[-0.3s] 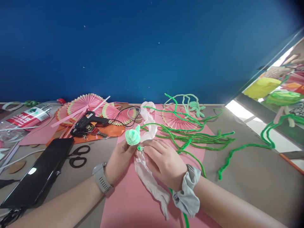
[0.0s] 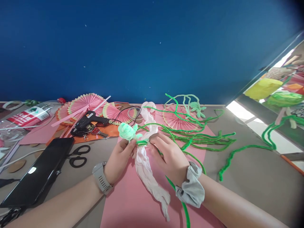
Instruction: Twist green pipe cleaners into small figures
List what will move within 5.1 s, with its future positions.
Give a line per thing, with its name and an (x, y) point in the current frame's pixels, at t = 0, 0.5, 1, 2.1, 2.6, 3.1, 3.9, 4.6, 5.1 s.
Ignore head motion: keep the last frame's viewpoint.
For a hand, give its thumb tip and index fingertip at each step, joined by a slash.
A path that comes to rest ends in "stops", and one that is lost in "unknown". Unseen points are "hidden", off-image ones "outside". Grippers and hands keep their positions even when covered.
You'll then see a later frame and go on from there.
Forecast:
light green pipe cleaner figure: (129, 132) (136, 142) (126, 145) (121, 138) (134, 150) (125, 145) (132, 145) (145, 179) (141, 173)
bright green pipe cleaner: (174, 186) (183, 218) (173, 186) (174, 193) (187, 206) (176, 216) (187, 198) (159, 160) (155, 152)
left hand: (136, 140)/(133, 154) (141, 147)/(143, 147) (139, 148)/(139, 160) (136, 141)/(135, 152) (140, 151)/(142, 151) (139, 144)/(137, 158) (140, 147)/(142, 136) (154, 164)/(156, 174) (150, 156)/(152, 163)
right hand: (152, 145)/(148, 148) (146, 155)/(144, 158) (149, 142)/(151, 151) (149, 145)/(147, 150) (148, 150)/(148, 158) (146, 156)/(143, 160) (158, 145)/(154, 147) (162, 155)/(161, 161) (160, 151)/(155, 154)

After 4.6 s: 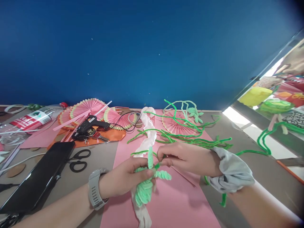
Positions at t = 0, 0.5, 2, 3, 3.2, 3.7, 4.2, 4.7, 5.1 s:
light green pipe cleaner figure: (145, 184) (142, 178) (131, 184) (136, 193) (138, 187) (147, 193) (134, 167) (132, 169) (132, 195)
bright green pipe cleaner: (159, 164) (155, 157) (149, 160) (154, 165) (152, 159) (155, 167) (144, 153) (145, 148) (153, 170)
left hand: (154, 168)/(156, 178) (151, 160)/(152, 167) (144, 160)/(145, 166) (149, 176)/(149, 180) (151, 166)/(149, 169) (156, 171)/(156, 187) (141, 153)/(140, 163) (142, 149)/(141, 159) (149, 173)/(146, 184)
right hand: (162, 159)/(161, 165) (160, 155)/(155, 159) (150, 156)/(149, 162) (152, 154)/(153, 161) (157, 151)/(157, 158) (150, 159)/(150, 164) (152, 157)/(153, 162) (152, 154)/(153, 160) (153, 159)/(154, 167)

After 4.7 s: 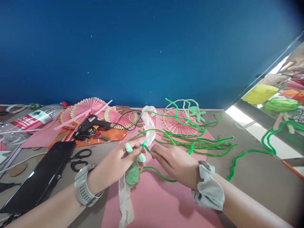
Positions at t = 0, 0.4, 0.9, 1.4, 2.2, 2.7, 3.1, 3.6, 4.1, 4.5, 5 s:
light green pipe cleaner figure: (133, 170) (133, 196) (130, 182) (132, 174) (140, 174) (138, 171) (144, 187) (140, 172) (139, 179) (137, 165) (145, 195)
bright green pipe cleaner: (146, 148) (155, 170) (150, 158) (146, 149) (149, 163) (151, 152) (152, 167) (150, 154) (148, 151) (147, 149) (159, 177)
left hand: (143, 149)/(143, 160) (150, 174)/(148, 185) (144, 164)/(144, 174) (144, 151)/(146, 158) (145, 162)/(146, 171) (147, 155)/(146, 164) (142, 175)/(149, 182) (139, 160)/(146, 163) (138, 167)/(146, 175) (136, 154)/(143, 155) (150, 180)/(153, 192)
right hand: (153, 154)/(154, 160) (154, 159)/(155, 167) (158, 155)/(158, 162) (153, 156)/(151, 162) (157, 161)/(156, 165) (161, 154)/(157, 156) (160, 169)/(160, 176) (152, 155)/(157, 171) (157, 163)/(157, 170) (150, 157)/(152, 166) (155, 156)/(155, 164)

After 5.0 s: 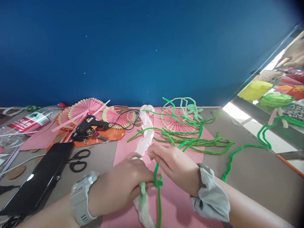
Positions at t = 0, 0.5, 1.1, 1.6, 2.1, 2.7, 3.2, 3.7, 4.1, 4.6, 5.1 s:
light green pipe cleaner figure: (143, 192) (128, 154) (128, 155) (120, 156) (129, 165) (139, 177) (129, 159) (138, 192) (125, 178) (135, 188) (138, 192)
bright green pipe cleaner: (156, 174) (135, 123) (130, 107) (115, 97) (142, 155) (146, 161) (139, 141) (149, 144) (147, 147) (154, 149) (155, 155)
left hand: (147, 177)/(151, 189) (132, 137)/(134, 145) (133, 138)/(136, 144) (121, 133)/(125, 132) unknown
right hand: (153, 154)/(152, 162) (170, 158)/(169, 154) (165, 214)/(167, 215) (187, 139)/(178, 124) (149, 150)/(141, 150) (151, 156)/(150, 164) (149, 154)/(147, 159) (160, 143)/(155, 145) (162, 145)/(154, 147) (164, 143)/(155, 145) (165, 144)/(157, 146)

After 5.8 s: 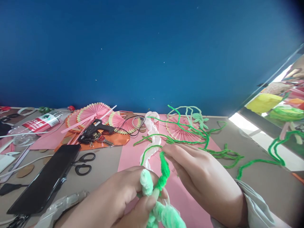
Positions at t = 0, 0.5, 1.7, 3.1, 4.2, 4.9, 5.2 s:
light green pipe cleaner figure: (156, 211) (137, 182) (138, 164) (138, 176) (142, 186) (150, 187) (137, 160)
bright green pipe cleaner: (164, 168) (151, 149) (147, 148) (149, 164) (155, 163) (164, 165) (146, 146)
left hand: (159, 193)/(165, 202) (144, 158)/(147, 162) (141, 152)/(140, 160) (146, 165)/(137, 172) (154, 168)/(154, 174) (155, 174)/(158, 183) (140, 149)/(141, 149)
right hand: (175, 157)/(163, 158) (160, 166)/(154, 167) (158, 172)/(154, 176) (164, 168)/(159, 175) (163, 160)/(157, 166) (156, 153)/(158, 158) (153, 157)/(158, 162)

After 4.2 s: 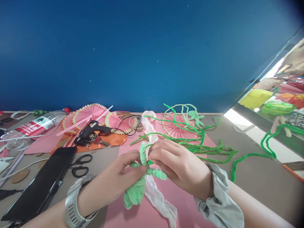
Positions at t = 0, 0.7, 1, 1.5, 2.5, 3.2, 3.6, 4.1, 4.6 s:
light green pipe cleaner figure: (137, 185) (144, 185) (132, 159) (132, 161) (132, 174) (142, 190) (137, 158) (130, 164) (126, 168)
bright green pipe cleaner: (150, 161) (159, 164) (141, 145) (143, 148) (145, 153) (160, 173) (145, 149) (141, 154) (147, 150)
left hand: (148, 166)/(149, 173) (149, 173)/(153, 181) (134, 149)/(136, 149) (136, 149)/(139, 150) (143, 159)/(150, 154) (150, 174)/(153, 181) (137, 150)/(138, 155) (137, 149)/(142, 148) (138, 151)/(140, 155)
right hand: (157, 159)/(151, 165) (150, 152)/(153, 156) (149, 155)/(154, 160) (157, 155)/(154, 161) (157, 158)/(153, 161) (150, 155)/(152, 158) (149, 159)/(146, 161) (148, 159)/(145, 159) (152, 162)/(148, 164)

